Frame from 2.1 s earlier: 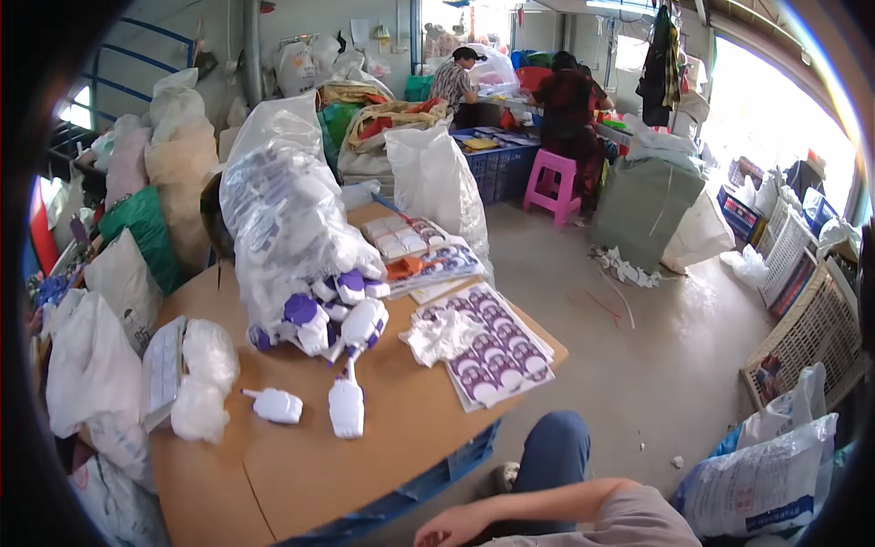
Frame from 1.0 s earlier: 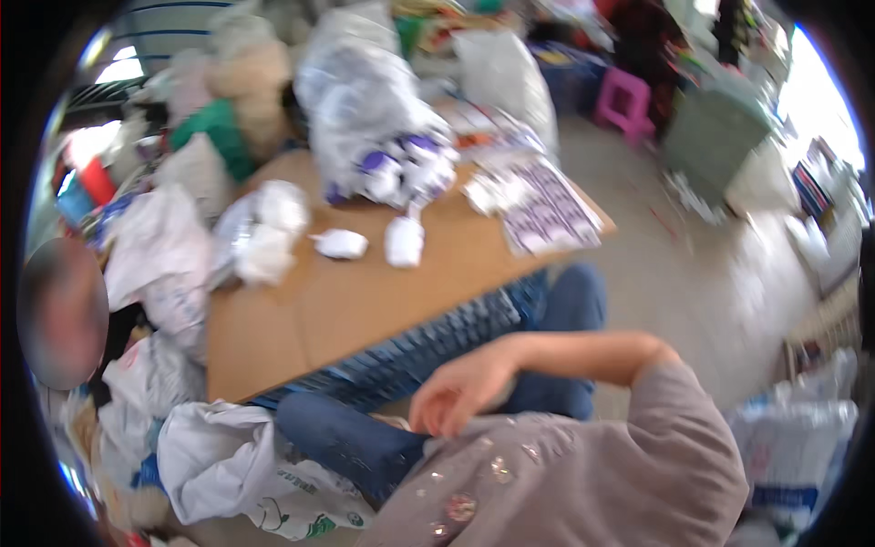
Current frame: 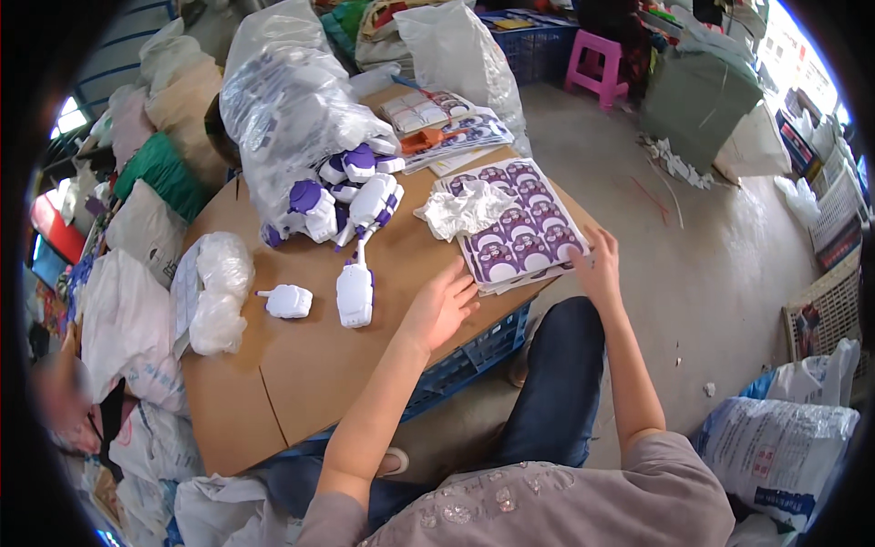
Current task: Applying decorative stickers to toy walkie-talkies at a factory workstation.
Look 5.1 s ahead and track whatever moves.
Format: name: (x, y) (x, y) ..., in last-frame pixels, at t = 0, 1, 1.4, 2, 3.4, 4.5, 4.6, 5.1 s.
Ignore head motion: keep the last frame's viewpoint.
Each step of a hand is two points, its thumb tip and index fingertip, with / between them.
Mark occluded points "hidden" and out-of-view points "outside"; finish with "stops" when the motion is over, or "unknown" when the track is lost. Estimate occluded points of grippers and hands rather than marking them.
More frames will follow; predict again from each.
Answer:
stack of purple sticker sheets: (517, 223) (516, 223) (509, 214) (521, 193) (421, 252) (472, 280) (448, 291) (454, 292)
purple sticker sheet: hidden hidden hidden hidden hidden (536, 173) (492, 254) hidden
left hand: (459, 260)/(465, 266) (458, 245)/(457, 239) (457, 246)/(458, 236) (434, 186)/(393, 146) (424, 360)/(410, 331) (441, 363)/(442, 344) (438, 363)/(440, 351) (436, 356)/(429, 324)
right hand: (572, 251)/(585, 227) (594, 238)/(587, 239) (553, 213)/(574, 209) (602, 156)/(602, 107) (474, 257)/(480, 213) (526, 277)/(519, 240) (493, 352)/(477, 313) (565, 230)/(554, 203)

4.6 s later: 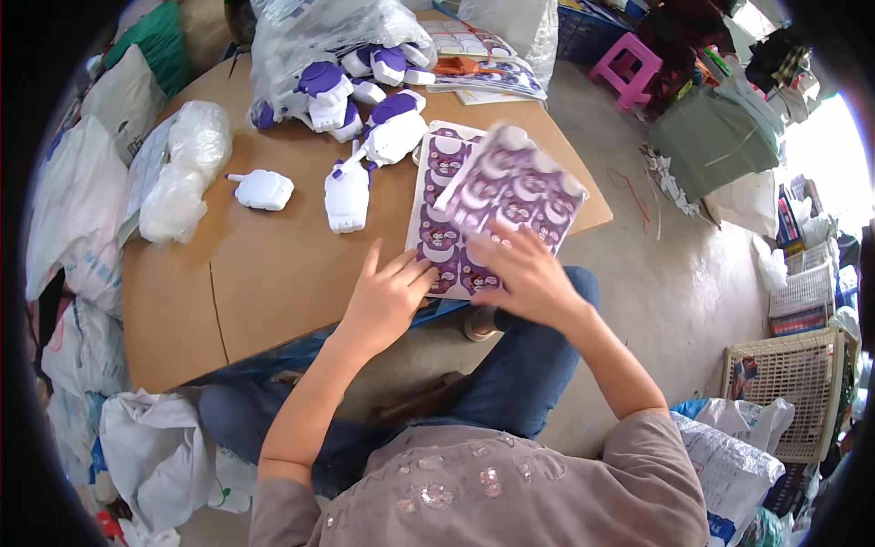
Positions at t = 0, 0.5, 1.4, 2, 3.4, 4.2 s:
second stack of purple sticker sheets: hidden hidden (389, 252) (281, 296) (279, 299) (229, 281)
purple sticker sheet: hidden hidden hidden (490, 177) (264, 298) hidden
purple sticker sheet: hidden hidden hidden hidden (469, 189) (394, 303)
left hand: (420, 293)/(426, 281) (421, 284)/(425, 248) (314, 267)/(333, 236) (229, 308)/(189, 286) (212, 308)/(183, 286) (315, 265)/(327, 253)
right hand: (483, 295)/(478, 249) (601, 195)/(600, 167) (459, 343)/(420, 318) (576, 175)/(572, 174) (517, 197)/(514, 193) (434, 183)/(434, 131)

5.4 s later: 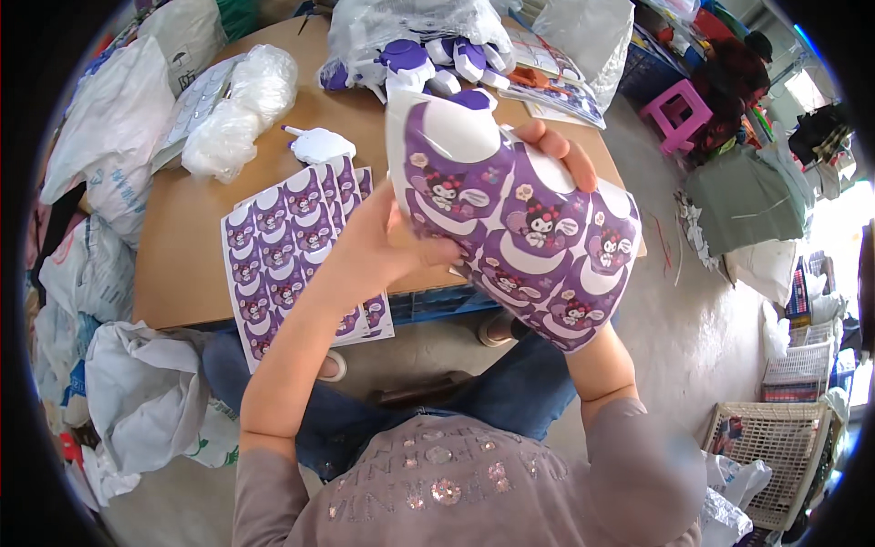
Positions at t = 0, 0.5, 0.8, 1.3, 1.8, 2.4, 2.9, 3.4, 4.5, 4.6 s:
stack of purple sticker sheets: hidden (526, 213) (522, 234) stops
second stack of purple sticker sheets: (284, 253) (311, 264) (308, 262) (284, 247) (312, 265) (330, 263) stops
purple sticker sheet: (513, 219) (277, 266) hidden hidden hidden hidden hidden hidden hidden hidden
purple sticker sheet: hidden hidden (530, 185) (517, 318) (289, 262) hidden hidden hidden hidden hidden
purple sticker sheet: hidden hidden hidden hidden (524, 213) (485, 241) (567, 254) (281, 268) hidden hidden
purple sticker sheet: hidden hidden hidden hidden hidden hidden hidden (514, 231) (416, 227) (380, 223)
left hand: (460, 239)/(444, 181) (232, 262)/(201, 238) (244, 235)/(215, 201) (423, 257)/(423, 205) (248, 252)/(223, 225) (336, 204)/(327, 149) (486, 257)/(490, 174) (228, 279)/(218, 292) (310, 233)/(313, 209) (282, 235)/(285, 214)
right hand: (597, 200)/(598, 147) (509, 295)/(500, 263) (570, 234)/(565, 235) (592, 182)/(596, 131) (524, 288)/(522, 261) (525, 291)/(527, 282) (622, 323)/(658, 298) (489, 328)/(479, 268) (575, 115)/(564, 87) (593, 129)/(589, 104)

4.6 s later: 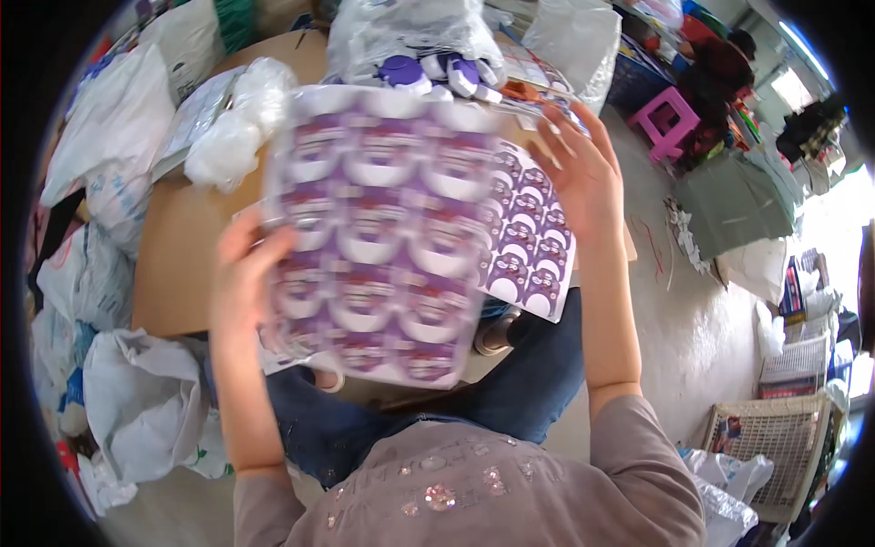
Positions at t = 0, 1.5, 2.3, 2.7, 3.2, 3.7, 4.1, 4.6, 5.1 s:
stack of purple sticker sheets: (529, 235) (580, 236) (565, 220) stops
second stack of purple sticker sheets: (332, 270) (316, 266) (328, 270) (301, 288) (289, 270) (303, 205) (293, 194) (308, 261) (336, 271)
left hand: (287, 243)/(288, 223) (283, 273)/(261, 247) (264, 275)/(231, 254) (289, 334)/(252, 309) (261, 331)/(251, 303) (275, 242)/(254, 215) (269, 235)/(261, 225) (318, 268)/(323, 269) (333, 289)/(337, 293)
right hand: (581, 139)/(577, 115) (557, 184)/(545, 184) (436, 270)/(436, 236) (328, 309)/(337, 245) (345, 252)/(351, 196) (360, 218)/(366, 167) (367, 236)/(371, 193) (344, 326)/(339, 247) (379, 305)/(384, 257)

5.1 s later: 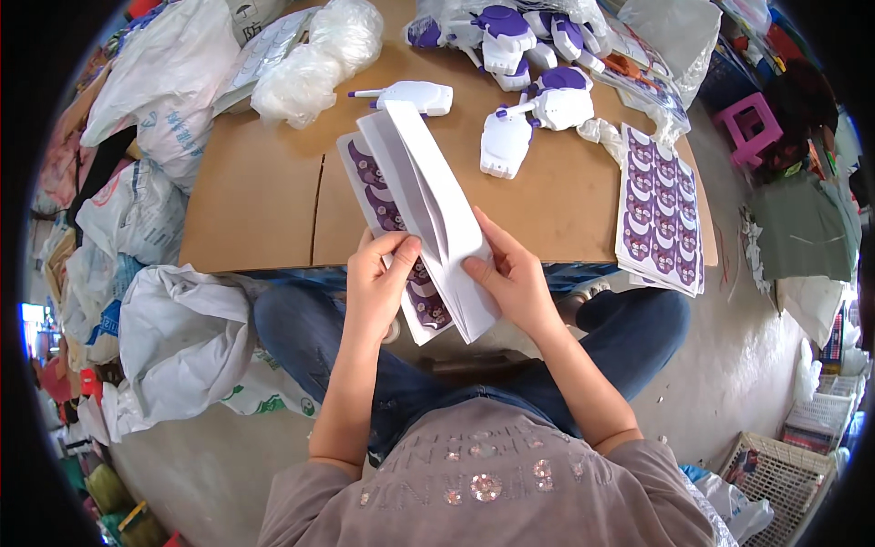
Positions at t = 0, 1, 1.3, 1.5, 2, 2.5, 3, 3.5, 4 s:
second stack of purple sticker sheets: (417, 222) (449, 219) (432, 220) (448, 220) (435, 220) (444, 226) (441, 226) (435, 221) (435, 221)
left hand: (414, 241)/(416, 245) (427, 253)/(424, 252) (405, 252)/(404, 253) (412, 251)/(409, 254) (410, 251)/(407, 252) (416, 256)/(413, 255) (417, 254)/(415, 253) (417, 249)/(412, 257) (408, 246)/(405, 255)
right hand: (463, 265)/(474, 214) (458, 276)/(485, 206) (513, 232)/(551, 177) (445, 292)/(482, 207) (513, 232)/(554, 172) (476, 251)/(487, 205) (455, 268)/(469, 218) (453, 271)/(474, 248) (467, 258)/(491, 228)

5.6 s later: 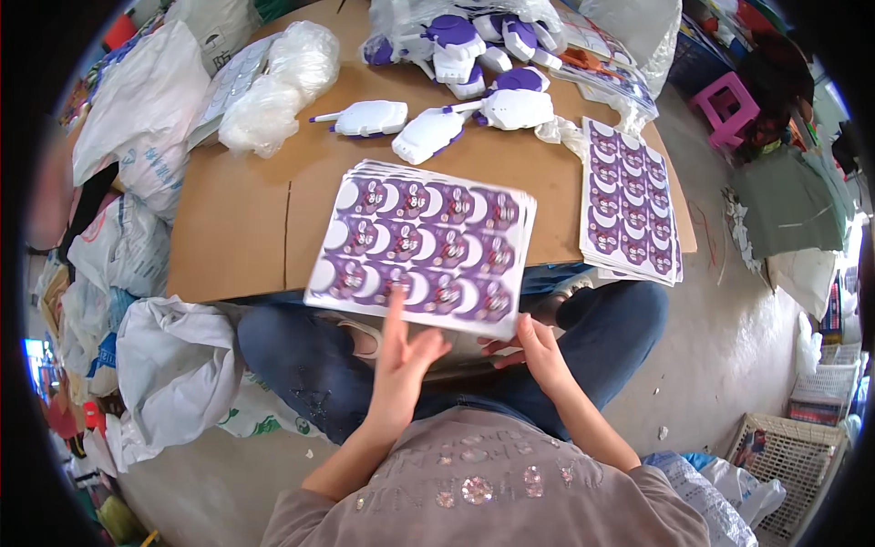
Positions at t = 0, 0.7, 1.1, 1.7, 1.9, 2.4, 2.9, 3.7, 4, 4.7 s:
stack of purple sticker sheets: (630, 200) (630, 200) (655, 201) (696, 223) (696, 223) (647, 208) (627, 201) stops
second stack of purple sticker sheets: (421, 249) (522, 217) stops
purple sticker sheet: hidden hidden hidden (628, 130) (633, 224) (626, 209) (636, 202) (640, 211) stops
left hand: (427, 333)/(395, 285) (532, 296)/(540, 273) (598, 255)/(612, 225) (595, 146)/(586, 142) (600, 211)/(590, 202) (579, 178)/(582, 176) (589, 190)/(586, 188) (597, 257)/(605, 249) (606, 236)/(591, 193) (610, 251)/(606, 211)
right hand: (518, 305)/(492, 317) (691, 267)/(680, 261) (679, 272)/(671, 274) (678, 270)/(687, 265) (674, 260)/(684, 253) (661, 258)/(669, 244) (678, 264)/(686, 257) (697, 256)/(708, 248) (681, 248)/(686, 242) (668, 240)/(683, 216)

